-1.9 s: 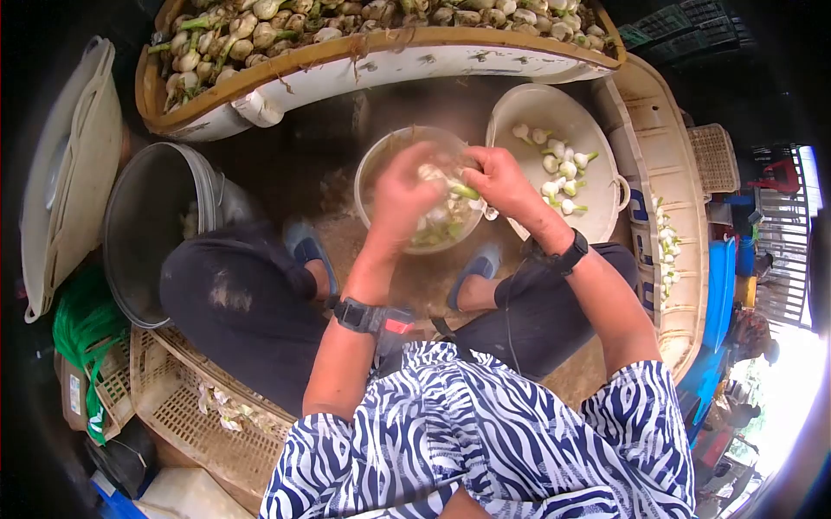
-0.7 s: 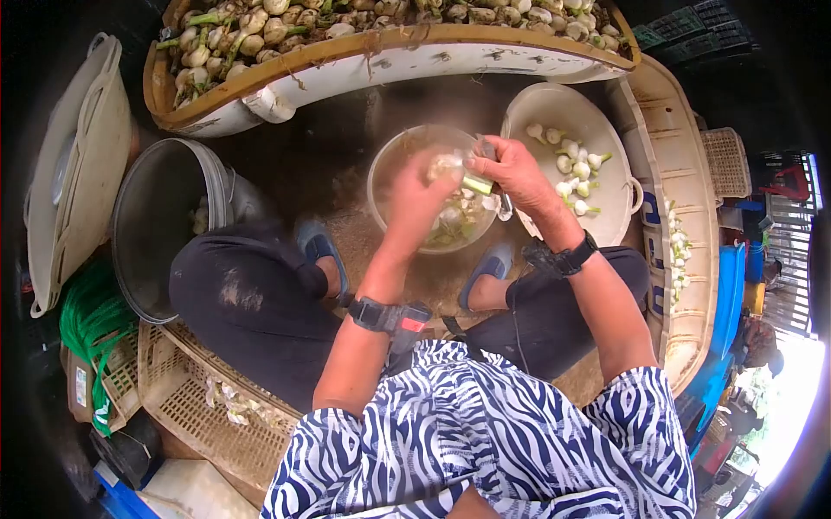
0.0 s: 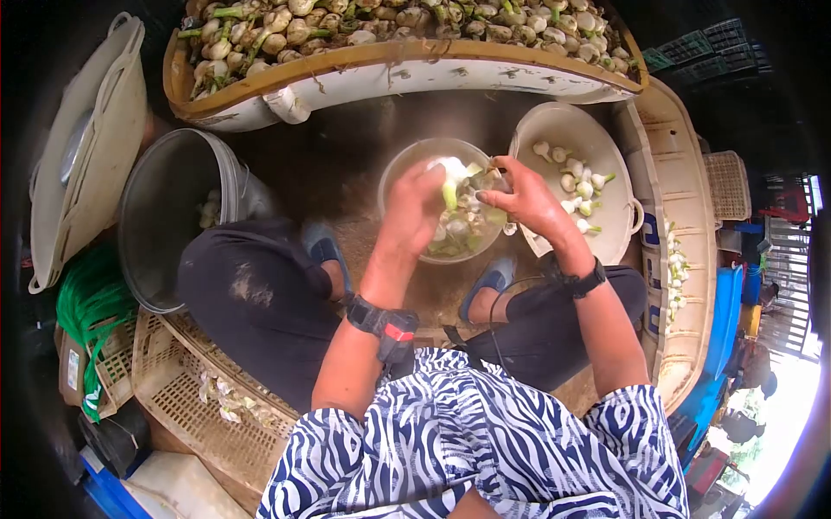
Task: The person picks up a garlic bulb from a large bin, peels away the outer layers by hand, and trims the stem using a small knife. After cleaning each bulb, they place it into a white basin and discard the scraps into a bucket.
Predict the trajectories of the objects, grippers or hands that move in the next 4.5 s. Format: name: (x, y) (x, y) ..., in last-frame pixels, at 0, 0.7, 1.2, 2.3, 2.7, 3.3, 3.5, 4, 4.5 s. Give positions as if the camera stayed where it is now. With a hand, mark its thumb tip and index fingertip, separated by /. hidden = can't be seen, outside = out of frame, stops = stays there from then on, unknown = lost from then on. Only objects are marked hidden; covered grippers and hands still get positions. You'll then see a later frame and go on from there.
small metal knife: (500, 192) (466, 181) (489, 164) (480, 180) (476, 186) (493, 202) (498, 207) (509, 219) (514, 199)
garlic bulb with green stem: (451, 175) (439, 163) (458, 173) (419, 150) (437, 166) (465, 178) (467, 179) (481, 171) (476, 174)
left hand: (444, 173)/(455, 160) (417, 164)/(430, 155) (455, 181)/(448, 164) (403, 160)/(416, 143) (415, 166)/(427, 152) (454, 179)/(458, 171) (458, 191)/(463, 174) (448, 182)/(449, 186) (461, 182)/(460, 197)
right hand: (486, 186)/(495, 169) (465, 192)/(473, 191) (477, 165)/(488, 171) (458, 201)/(465, 198) (467, 189)/(460, 179) (468, 169)/(474, 173) (475, 166)/(481, 175) (508, 157)/(505, 159) (504, 158)/(497, 164)

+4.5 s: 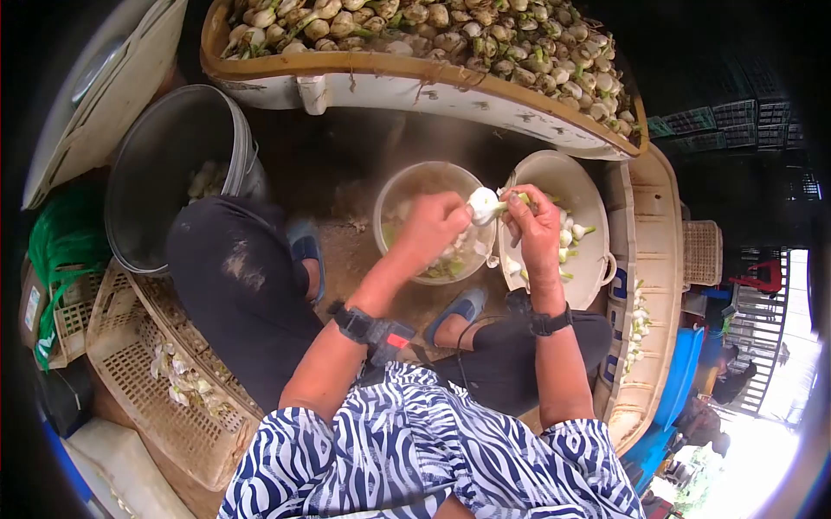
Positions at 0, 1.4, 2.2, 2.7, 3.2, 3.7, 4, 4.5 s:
small metal knife: (514, 234) hidden (549, 30) (487, 252) hidden hidden hidden hidden
large garlic bulb with green stem: hidden hidden hidden (449, 193) (447, 214) (460, 225) (475, 240) (464, 234)
left hand: (470, 208)/(464, 222) (455, 241)/(446, 234) (459, 204)/(458, 196) (460, 207)/(448, 188) (457, 230)/(443, 194) (459, 233)/(460, 195) (465, 249)/(476, 220) (458, 251)/(468, 213)
right hand: (514, 194)/(505, 199) (488, 67)/(483, 54) (496, 42)/(490, 23) (469, 194)/(463, 199) (485, 224)/(488, 218) (490, 237)/(489, 236) (496, 218)/(497, 216) (482, 240)/(488, 239)

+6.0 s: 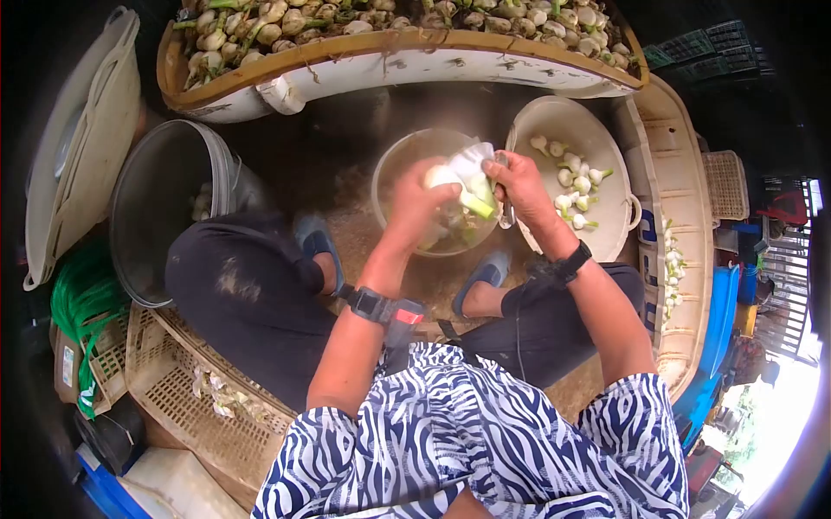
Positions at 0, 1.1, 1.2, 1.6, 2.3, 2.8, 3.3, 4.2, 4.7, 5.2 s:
small metal knife: (505, 197) (482, 149) (477, 147) (496, 166) (529, 200) (498, 200) hidden hidden hidden hidden
large garlic bulb with green stem: (457, 183) (437, 157) (441, 162) (427, 154) (503, 157) (467, 163) (578, 172) hidden hidden hidden
left hand: (456, 189)/(447, 167) (426, 161)/(434, 141) (433, 167)/(438, 148) (412, 158)/(423, 143) (427, 181)/(429, 167) (436, 161)/(436, 151) (433, 190)/(425, 187) (398, 165)/(390, 148) (378, 142)/(375, 131) (445, 201)/(439, 187)
right hand: (482, 170)/(480, 171) (470, 152)/(483, 156) (465, 153)/(479, 156) (455, 189)/(461, 190) (542, 150)/(528, 147) (510, 153)/(494, 154) (592, 149)/(591, 140) (440, 225)/(436, 215) (412, 216)/(413, 210) (390, 30)/(389, 27)

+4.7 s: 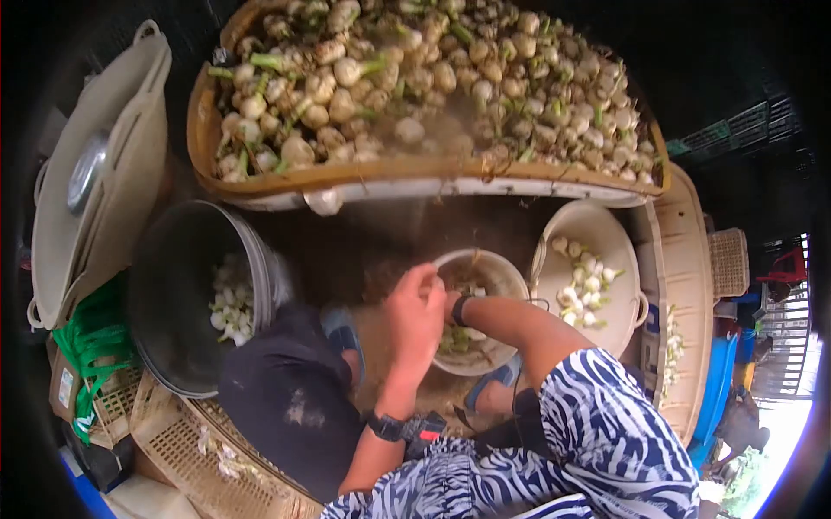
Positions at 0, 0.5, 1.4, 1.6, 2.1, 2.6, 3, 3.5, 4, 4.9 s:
small metal knife: hidden hidden (533, 316) (506, 312) hidden hidden hidden (530, 328) (536, 357) (534, 316)
garlic bulb with green stem: hidden hidden (470, 284) (464, 304) (492, 338) (488, 349) (500, 341) (505, 338) (506, 330) (499, 321)
left hand: (433, 283)/(430, 268) (483, 331)/(477, 315) (452, 282)/(464, 267) (446, 294)/(460, 291) (489, 324)/(495, 316) (495, 342)/(499, 312) (503, 345)/(505, 312) (509, 348)/(512, 323) (506, 333)/(513, 318) (494, 333)/(502, 311)
right hand: (436, 317)/(437, 310) (460, 166)/(456, 156) (477, 266)/(482, 261) (500, 320)/(496, 291) (527, 349)/(529, 348) (522, 340)/(523, 330) (527, 344)/(530, 341) (523, 340)/(524, 334) (535, 323)/(529, 322) (521, 319)/(525, 314)

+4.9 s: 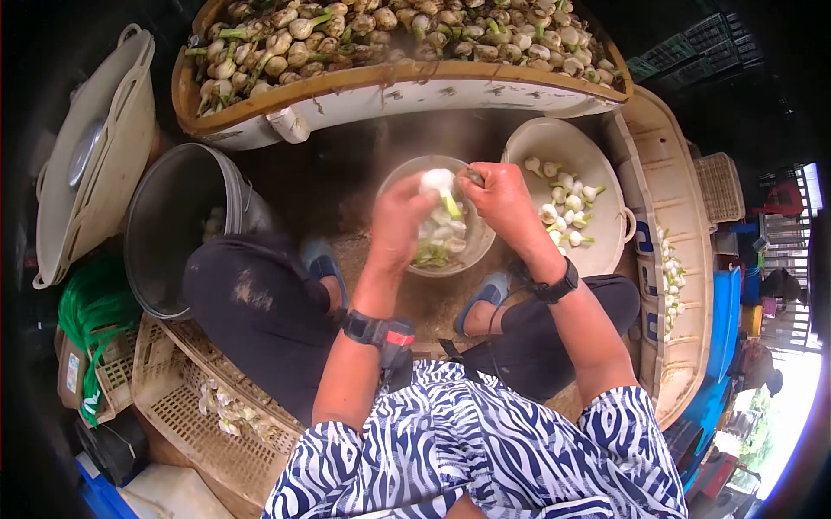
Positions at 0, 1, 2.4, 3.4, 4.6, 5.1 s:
small metal knife: (474, 176) (462, 174) hidden (467, 200) hidden hidden
garlic bulb with green stem: hidden hidden hidden (443, 205) (452, 210) (460, 211)
left hand: (434, 195)/(441, 176) (434, 192)/(434, 173) (445, 197)/(445, 185) (440, 196)/(440, 185) (451, 210)/(458, 200) (464, 223)/(458, 188)
right hand: (459, 179)/(467, 179) (458, 175)/(466, 176) (416, 33)/(415, 31) (486, 207)/(480, 198) (473, 209)/(481, 205) (475, 199)/(480, 197)

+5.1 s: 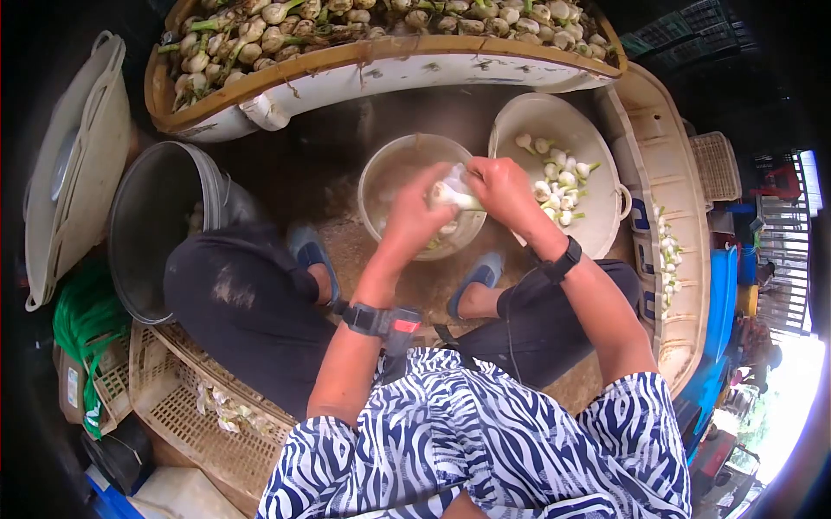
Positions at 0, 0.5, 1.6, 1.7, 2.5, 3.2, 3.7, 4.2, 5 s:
small metal knife: hidden (491, 194) (450, 171) hidden hidden hidden hidden hidden (437, 170)
garlic bulb with green stem: (448, 193) (428, 189) (428, 185) (427, 181) (430, 177) hidden hidden hidden hidden
left hand: (452, 206)/(445, 169) (422, 183)/(430, 168) (425, 184)/(429, 169) (421, 179)/(431, 163) (431, 193)/(432, 174) (426, 202)/(421, 190) (434, 182)/(429, 169) (432, 181)/(428, 163) (386, 161)/(400, 160)
right hand: (464, 180)/(470, 177) (469, 159)/(463, 157) (448, 173)/(450, 170) (453, 169)/(455, 166) (471, 157)/(474, 165) (426, 22)/(427, 21) (386, 53)/(372, 47) (369, 27)/(379, 12) (443, 175)/(439, 167)

